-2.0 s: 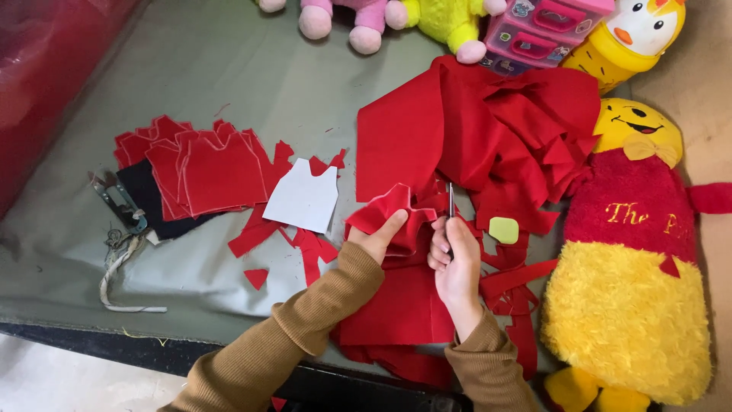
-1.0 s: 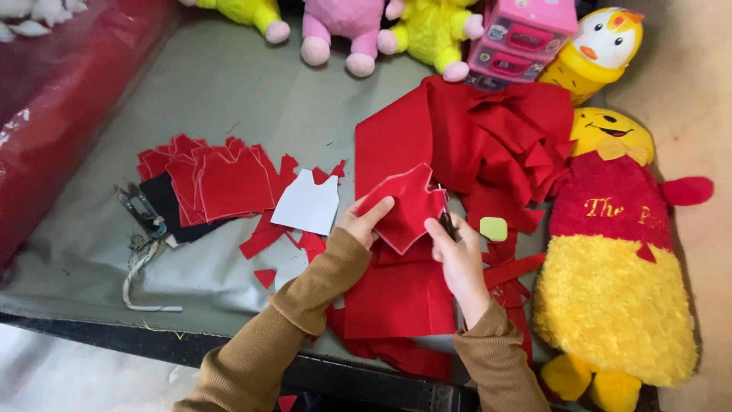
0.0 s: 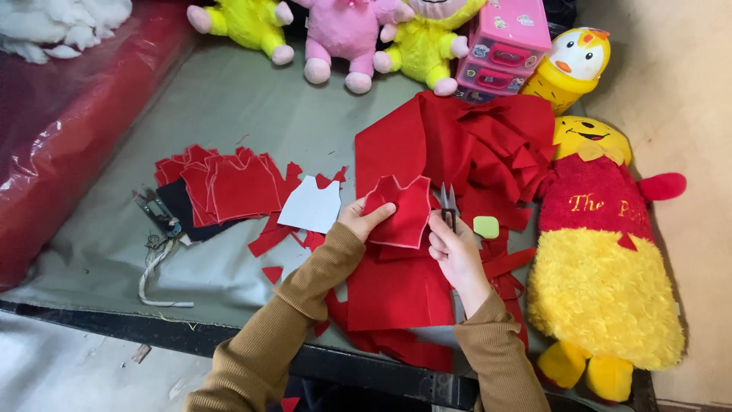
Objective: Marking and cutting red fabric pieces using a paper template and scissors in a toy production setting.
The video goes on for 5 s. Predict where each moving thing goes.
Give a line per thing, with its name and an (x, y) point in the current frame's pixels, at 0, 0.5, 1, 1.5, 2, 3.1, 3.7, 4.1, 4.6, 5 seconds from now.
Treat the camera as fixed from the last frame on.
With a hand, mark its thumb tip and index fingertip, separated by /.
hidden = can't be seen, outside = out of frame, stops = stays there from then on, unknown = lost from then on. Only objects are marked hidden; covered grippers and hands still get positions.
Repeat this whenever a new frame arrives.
red vest-shaped fabric cutout: (400, 211) (396, 207) (397, 208) (400, 210) (401, 210) (415, 206) (400, 216) (397, 210) (396, 220) (281, 151)
left hand: (393, 207)/(385, 206) (388, 204)/(381, 203) (389, 207)/(383, 207) (392, 209)/(386, 208) (391, 208)/(386, 208) (342, 177)/(355, 185) (395, 216)/(390, 210) (384, 207)/(382, 204) (392, 220)/(386, 211) (286, 148)/(254, 156)
right hand: (430, 218)/(429, 217) (444, 210)/(446, 212) (430, 213)/(428, 211) (431, 214)/(431, 212) (437, 207)/(429, 209) (434, 215)/(437, 218) (436, 218)/(432, 218) (434, 216)/(430, 216) (431, 217)/(428, 217) (433, 215)/(425, 212)

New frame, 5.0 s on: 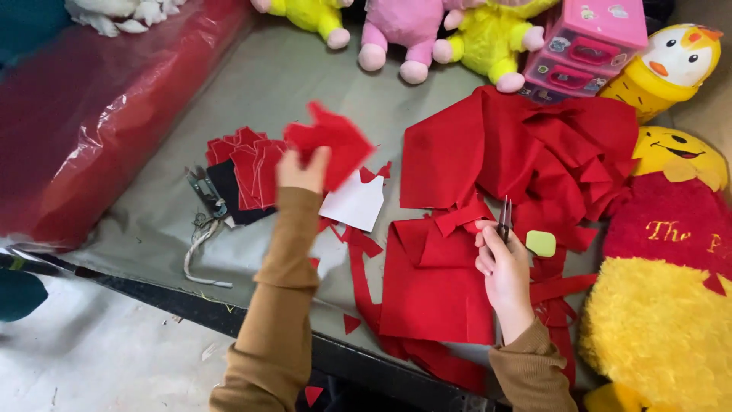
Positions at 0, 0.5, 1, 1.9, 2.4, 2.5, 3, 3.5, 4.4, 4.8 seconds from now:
red vest-shaped fabric cutout: (332, 144) (284, 162) (285, 164) (294, 167) (287, 166) stops
black thread snips: (504, 221) (502, 221) (503, 222) (536, 214) (508, 224) (511, 227) (561, 226) (508, 236) (493, 218) (530, 211)
long red fabric strip: (478, 172) (478, 172) (478, 172) (478, 172) (470, 227) (470, 228) (480, 226) (460, 209) (455, 191) (452, 209)
left hand: (337, 141)/(304, 147) (297, 156)/(239, 132) (279, 180)/(253, 148) (326, 163)/(308, 147) (433, 249)/(426, 227) (435, 252)/(425, 230) (448, 242)/(426, 224) (461, 251)/(442, 202) (443, 201)/(439, 180) (460, 275)/(439, 244)
right hand: (487, 227)/(478, 222) (485, 227)/(476, 224) (487, 228)/(477, 226) (516, 219)/(510, 219) (481, 234)/(511, 229) (481, 232)/(507, 226) (511, 248)/(518, 239) (496, 271)/(501, 254) (465, 241)/(470, 217) (489, 206)/(515, 221)

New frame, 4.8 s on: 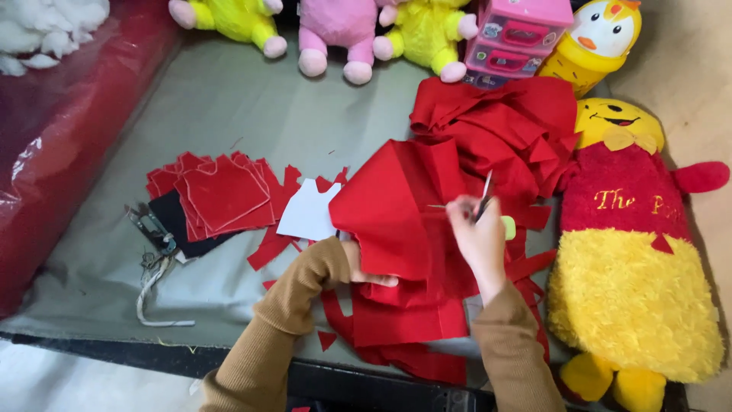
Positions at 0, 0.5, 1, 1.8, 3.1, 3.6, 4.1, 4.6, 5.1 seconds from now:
black thread snips: (484, 198) (476, 168) (500, 145) (546, 100) (423, 147) (489, 128) (456, 191) (470, 219) (474, 207)
long red fabric strip: (406, 208) (404, 212) (398, 217) (446, 190) (409, 216) (407, 201) (409, 205) stops
left hand: (418, 277)/(398, 245) (401, 302)/(379, 275) (388, 288)/(370, 273) (401, 289)/(379, 282) (396, 308)/(370, 284) (402, 268)/(399, 240) (389, 235)/(382, 233) (393, 221)/(379, 205) (385, 233)/(379, 222)
right hand: (445, 198)/(471, 210) (448, 184)/(479, 176) (399, 165)/(408, 160) (506, 95)/(511, 98) (416, 181)/(429, 165) (469, 149)/(502, 125) (430, 212)/(458, 205) (441, 252)/(464, 234) (449, 223)/(473, 219)

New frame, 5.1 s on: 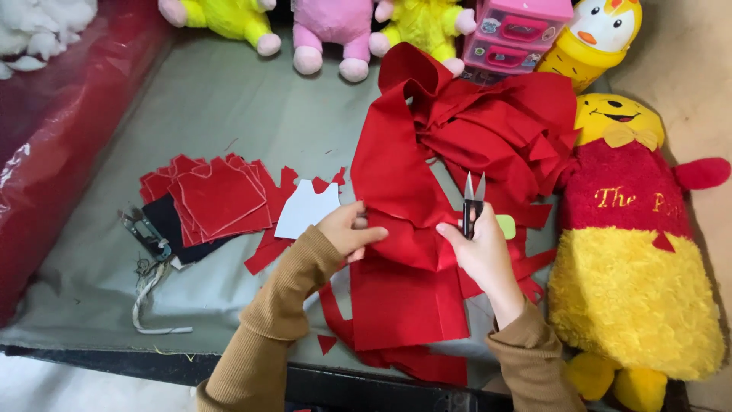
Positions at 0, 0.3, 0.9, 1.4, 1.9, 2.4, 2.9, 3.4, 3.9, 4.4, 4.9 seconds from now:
black thread snips: (472, 205) (492, 197) (519, 207) (519, 212) (448, 247) (446, 243) (437, 208) (461, 204) (434, 220) (444, 208) (466, 211)
long red fabric strip: (406, 206) (412, 202) (425, 203) (424, 199) (397, 207) (395, 207) (405, 206) (414, 206) (429, 194) stops
left hand: (382, 233)/(376, 221) (372, 217)/(381, 199) (398, 242)/(377, 213) (414, 229)/(405, 218) (355, 185)/(351, 205) (366, 236)/(350, 197) (374, 234)/(360, 189) (385, 219)/(380, 178) (397, 242)/(383, 202) (392, 260)/(376, 223) (322, 217)/(280, 177)
right hand: (447, 221)/(471, 217) (462, 215)/(479, 209) (486, 210)/(505, 213) (485, 213)/(507, 216) (437, 267)/(445, 268) (434, 263)/(450, 260) (417, 217)/(439, 219) (438, 216)/(464, 218) (434, 236)/(444, 212) (435, 214)/(449, 191) (456, 218)/(473, 202)

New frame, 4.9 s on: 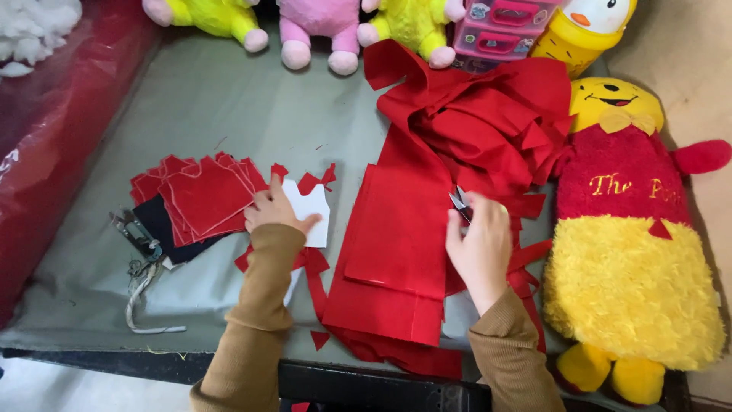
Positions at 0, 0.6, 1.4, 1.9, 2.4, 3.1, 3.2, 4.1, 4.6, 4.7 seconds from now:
white paper vest template: (302, 214) (384, 226) (393, 230) (394, 219) (392, 220) (392, 221) (391, 221) (395, 225) stops
left hand: (317, 216)/(273, 177) (370, 210)/(367, 202) (383, 229)/(373, 192) (372, 245)/(378, 213) (364, 249)/(375, 237) (368, 249)/(378, 235) stops
right hand: (450, 213)/(467, 196) (432, 225)/(448, 212) (419, 238)/(424, 223) (405, 242)/(416, 222) (406, 247)/(405, 233) (413, 248)/(408, 234) stops

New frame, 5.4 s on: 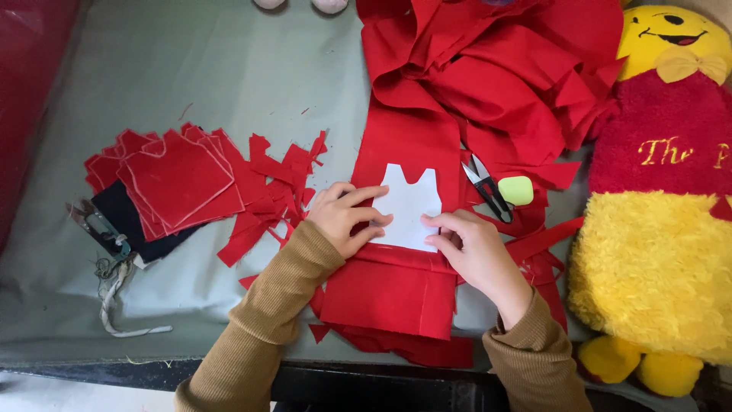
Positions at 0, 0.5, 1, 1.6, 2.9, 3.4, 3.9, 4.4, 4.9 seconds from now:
yellow-green tailor's chalk: (515, 190) (515, 190) (520, 184) (448, 215) (417, 245) (447, 249) (480, 212) (482, 193) (460, 202)
left hand: (381, 233)/(382, 224) (386, 221)/(389, 221) (389, 226)/(396, 221) (392, 227)/(397, 221) (388, 229)/(393, 224) (390, 229)/(394, 223) (416, 242)/(399, 221) (420, 241)/(426, 209) (424, 242)/(421, 215)
right hand: (429, 239)/(425, 225) (500, 190)/(512, 163) (513, 187)/(518, 178) (450, 225)/(460, 188) (421, 249)/(424, 252) (452, 254)/(454, 258) (476, 221)/(484, 211) (476, 200)/(484, 196) (455, 207)/(462, 189)

